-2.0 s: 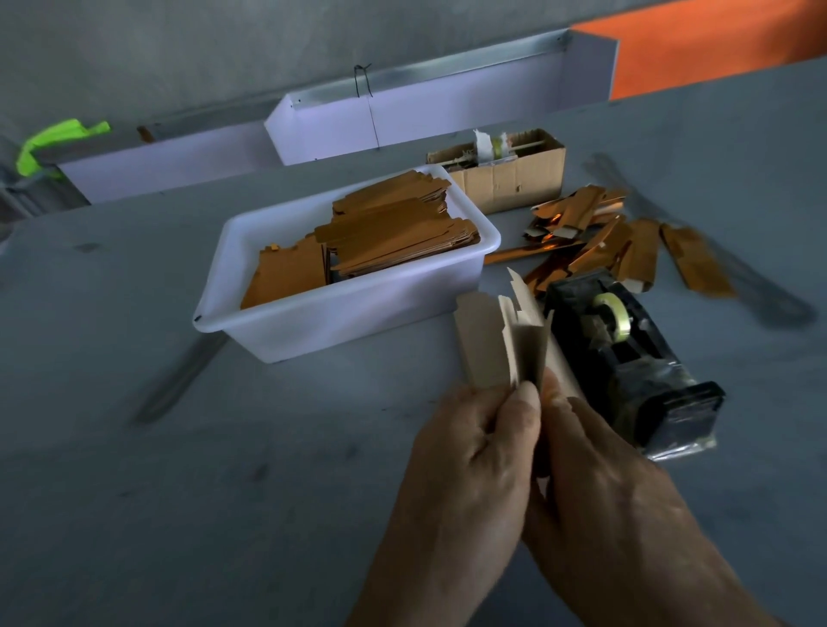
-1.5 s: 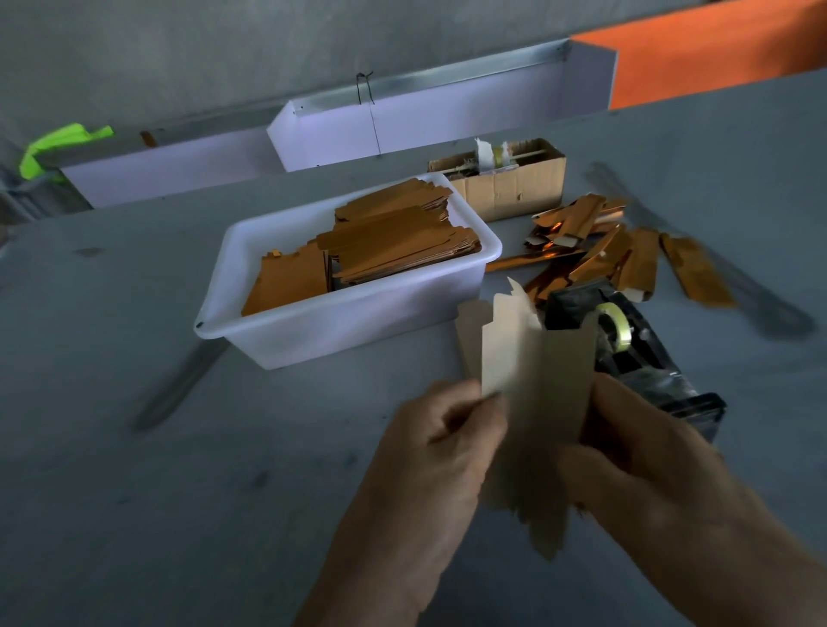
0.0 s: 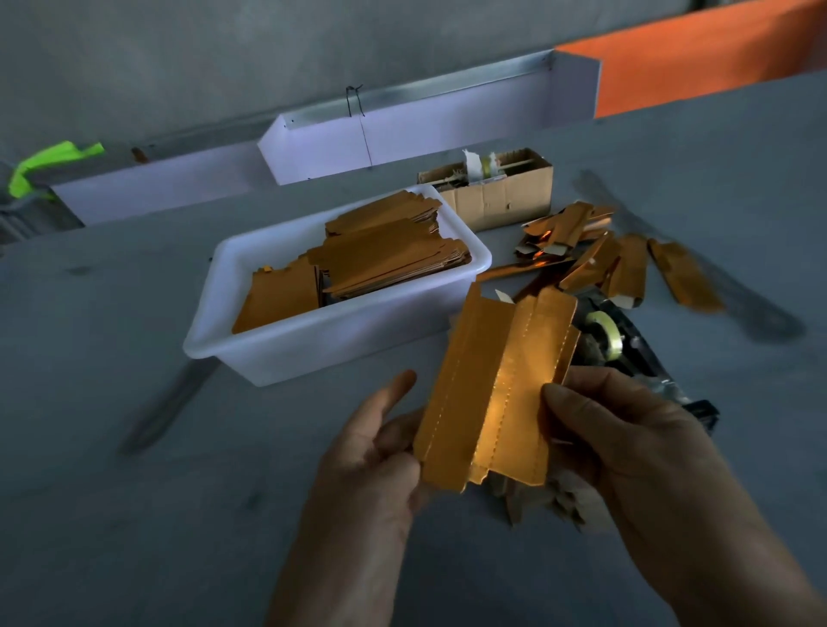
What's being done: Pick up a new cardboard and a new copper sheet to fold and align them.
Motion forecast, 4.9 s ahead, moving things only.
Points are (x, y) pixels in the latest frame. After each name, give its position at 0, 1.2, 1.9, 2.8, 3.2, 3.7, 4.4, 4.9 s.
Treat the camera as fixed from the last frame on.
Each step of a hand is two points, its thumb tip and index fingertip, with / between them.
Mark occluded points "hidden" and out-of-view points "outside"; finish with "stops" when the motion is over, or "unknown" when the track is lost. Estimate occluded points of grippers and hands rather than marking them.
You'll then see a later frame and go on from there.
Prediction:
copper foil cardboard box blank: (498, 390) (503, 400) (503, 404) (542, 473) (540, 467) (542, 472) (528, 448) (517, 442)
left hand: (422, 450)/(424, 372) (449, 421)/(461, 394) (446, 386)/(455, 366) (498, 412)/(514, 396) (482, 416)/(495, 400) (490, 420)/(537, 394) (476, 416)/(493, 397) (467, 402)/(491, 389)
right hand: (547, 396)/(527, 402) (558, 403)/(539, 406) (567, 408)/(550, 410) (540, 378)/(503, 350) (556, 367)/(526, 364) (553, 407)/(539, 403) (517, 410)/(521, 380) (516, 405)/(519, 405)

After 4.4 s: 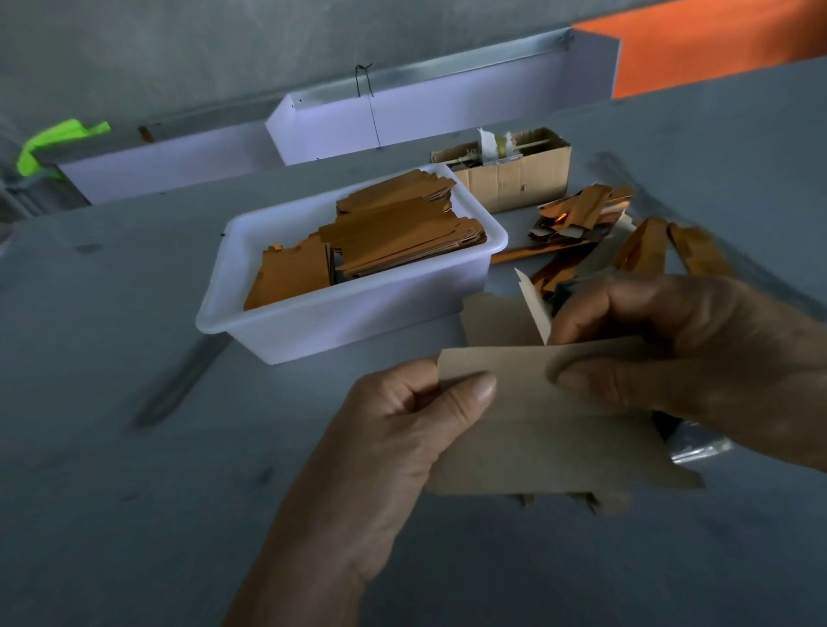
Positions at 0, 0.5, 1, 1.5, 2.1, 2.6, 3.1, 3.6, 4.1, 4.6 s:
copper foil cardboard box blank: (549, 424) (537, 419) (489, 410) (485, 407) (465, 364) (471, 360) (510, 418) (519, 423) (525, 448) (534, 445)
left hand: (496, 392)/(512, 374) (487, 378)/(510, 366) (501, 371)/(482, 345) (514, 379)/(487, 355) (507, 358)/(497, 353) (513, 352)/(520, 363) (519, 342)/(532, 367) (567, 354)/(548, 369) (563, 376)/(564, 370) (594, 391)/(575, 380)
right hand: (540, 386)/(545, 355) (538, 382)/(539, 383) (509, 397)/(503, 377) (503, 395)/(504, 384) (481, 423)/(480, 356) (497, 390)/(462, 360) (537, 405)/(509, 402) (529, 468)/(517, 450) (548, 465)/(521, 484) (568, 500)/(540, 504)

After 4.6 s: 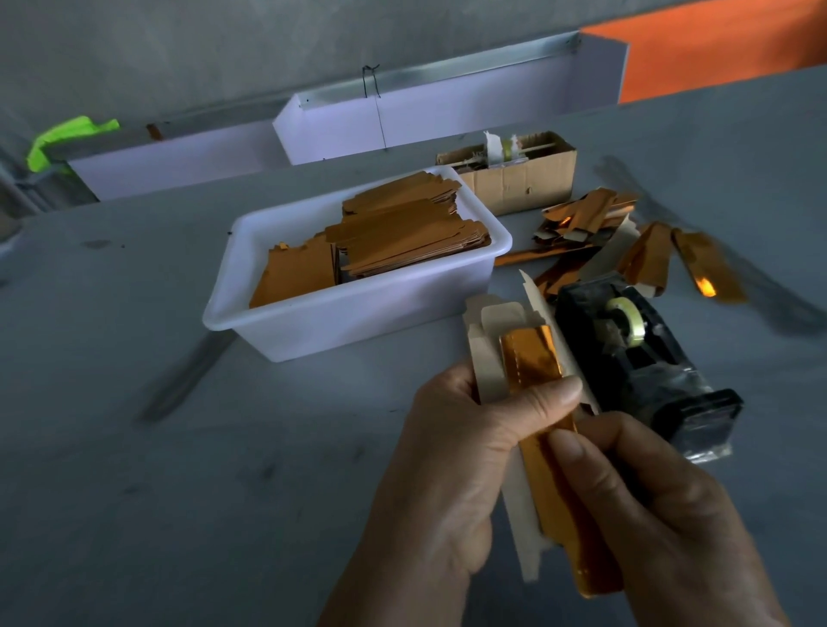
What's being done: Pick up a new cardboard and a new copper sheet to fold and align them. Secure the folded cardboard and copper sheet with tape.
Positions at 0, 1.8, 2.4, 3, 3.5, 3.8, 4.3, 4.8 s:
copper foil cardboard box blank: (535, 446) (555, 382) (559, 440) (607, 495) (596, 467) (678, 444) (668, 437) (676, 421)
left hand: (595, 393)/(576, 382) (522, 442)/(530, 412) (570, 448)/(528, 430) (626, 475)/(622, 472) (610, 443)/(604, 451) (688, 417)/(677, 416) (670, 411)/(669, 419) (673, 398)/(677, 405)
right hand: (568, 501)/(539, 504) (522, 405)/(514, 405) (550, 381)/(517, 401) (676, 377)/(649, 369) (668, 384)/(672, 398) (679, 384)/(672, 393) (696, 402)/(690, 419) (698, 421)/(706, 439)

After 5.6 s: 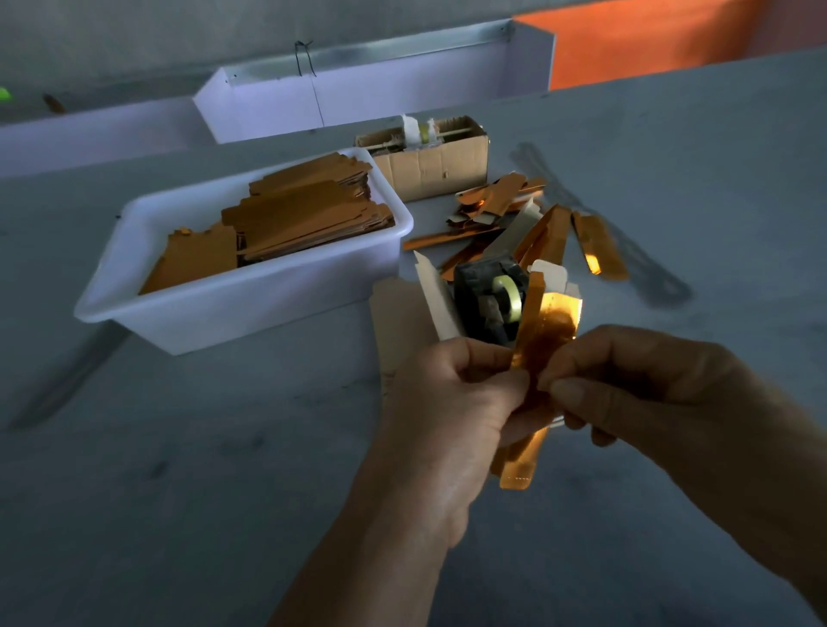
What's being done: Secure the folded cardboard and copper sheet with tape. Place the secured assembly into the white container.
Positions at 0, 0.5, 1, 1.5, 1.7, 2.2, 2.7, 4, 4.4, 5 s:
copper foil cardboard box blank: (538, 368) (531, 391) (533, 371) (541, 328) (513, 322) (600, 211) (555, 256) stops
copper foil cardboard box blank: (438, 300) (438, 300) (438, 300) (438, 300) (438, 300) (438, 300) (438, 300) (394, 315) (383, 353) (376, 357)
left hand: (535, 372)/(544, 365) (535, 376)/(548, 374) (513, 371)/(539, 382) (527, 367)/(539, 369) (514, 367)/(511, 323) (465, 450)/(402, 362) (403, 365)/(387, 375) (415, 320)/(425, 330) (381, 345)/(416, 328) (360, 358)/(377, 351)
right hand: (534, 396)/(534, 390) (539, 399)/(537, 303) (510, 389)/(539, 339) (500, 375)/(551, 337) (515, 383)/(509, 348) (610, 207)/(612, 209) (556, 217)/(575, 205) (401, 379)/(400, 356) (427, 361)/(438, 311) (443, 365)/(443, 349)

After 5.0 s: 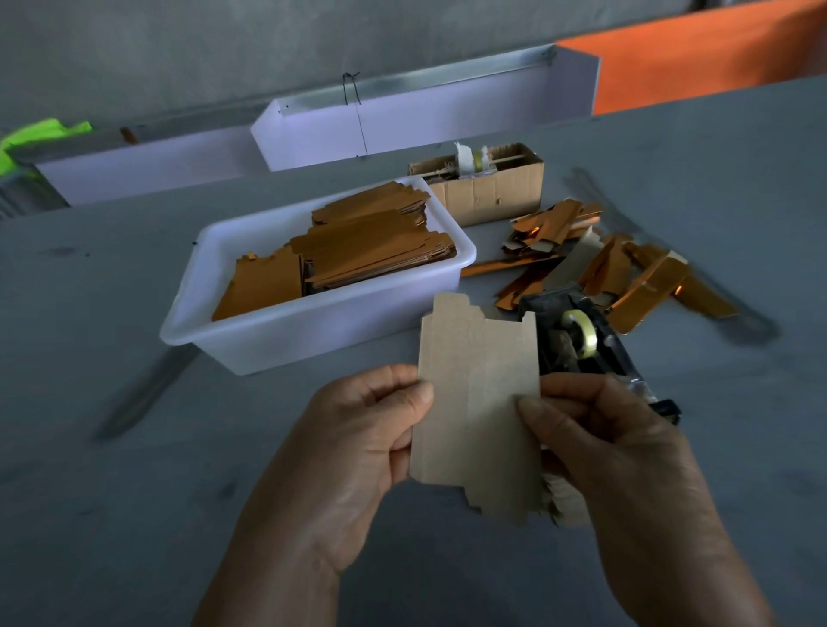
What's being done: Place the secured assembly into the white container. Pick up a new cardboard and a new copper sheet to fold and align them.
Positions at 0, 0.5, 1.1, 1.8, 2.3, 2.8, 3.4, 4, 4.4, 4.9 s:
copper foil cardboard box blank: (478, 403) (487, 397) (496, 404) (466, 422) (469, 420) (468, 424) (486, 420) (499, 356) (487, 319) (488, 316)
left hand: (438, 394)/(454, 387) (453, 372)/(456, 381) (453, 377)/(459, 388) (495, 404)/(489, 391) (492, 388)/(486, 383) (501, 413)/(489, 394) (469, 386)/(470, 410) (447, 341)/(480, 322) (435, 317)/(464, 286) (432, 314)/(468, 283)
right hand: (528, 407)/(522, 387) (523, 418)/(508, 412) (532, 422)/(497, 388) (501, 413)/(502, 393) (498, 403)/(508, 408) (499, 416)/(511, 398) (510, 422)/(518, 401) (527, 380)/(518, 376) (529, 359)/(513, 337) (540, 361)/(518, 328)

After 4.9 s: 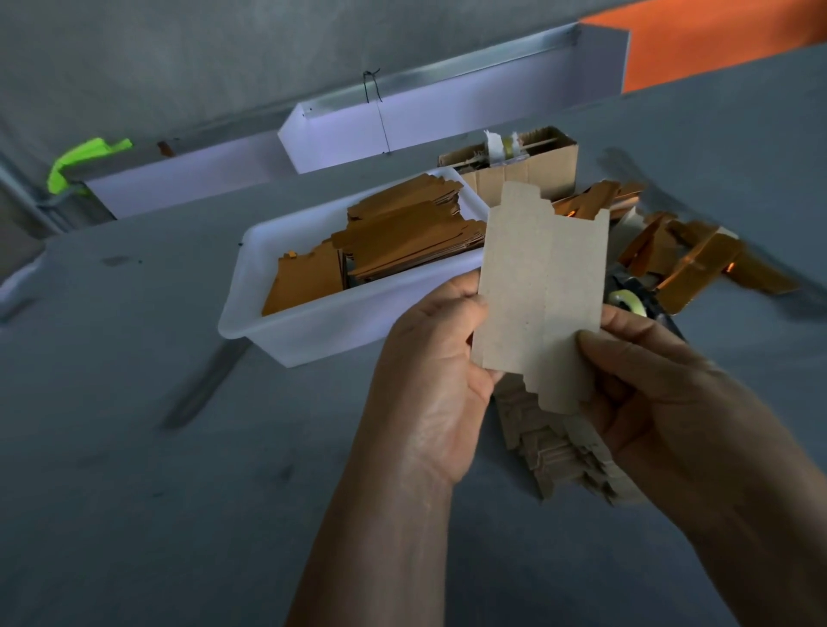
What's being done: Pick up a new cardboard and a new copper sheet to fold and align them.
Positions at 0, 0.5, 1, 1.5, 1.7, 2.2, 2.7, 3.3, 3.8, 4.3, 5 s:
copper foil cardboard box blank: (541, 295) (546, 302) (566, 319) (532, 368) (531, 354) (507, 373) (502, 360) (509, 365) (555, 406) (563, 384) (580, 446)
left hand: (481, 297)/(515, 266) (497, 319)/(540, 274) (540, 321)/(566, 294) (507, 333)/(524, 315) (484, 300)/(440, 233) (538, 350)/(512, 339) (526, 359)/(522, 349) (534, 364)/(552, 367) (552, 402)/(548, 371) (529, 394)/(549, 355) (599, 464)/(572, 448)
right hand: (593, 339)/(568, 308) (596, 347)/(569, 317) (603, 349)/(585, 326) (562, 321)/(560, 264) (546, 318)/(546, 323) (536, 359)/(536, 359) (517, 411)/(531, 355) (506, 407)/(498, 339) (564, 365)/(529, 365) (557, 379)/(527, 373) (574, 396)/(550, 406)

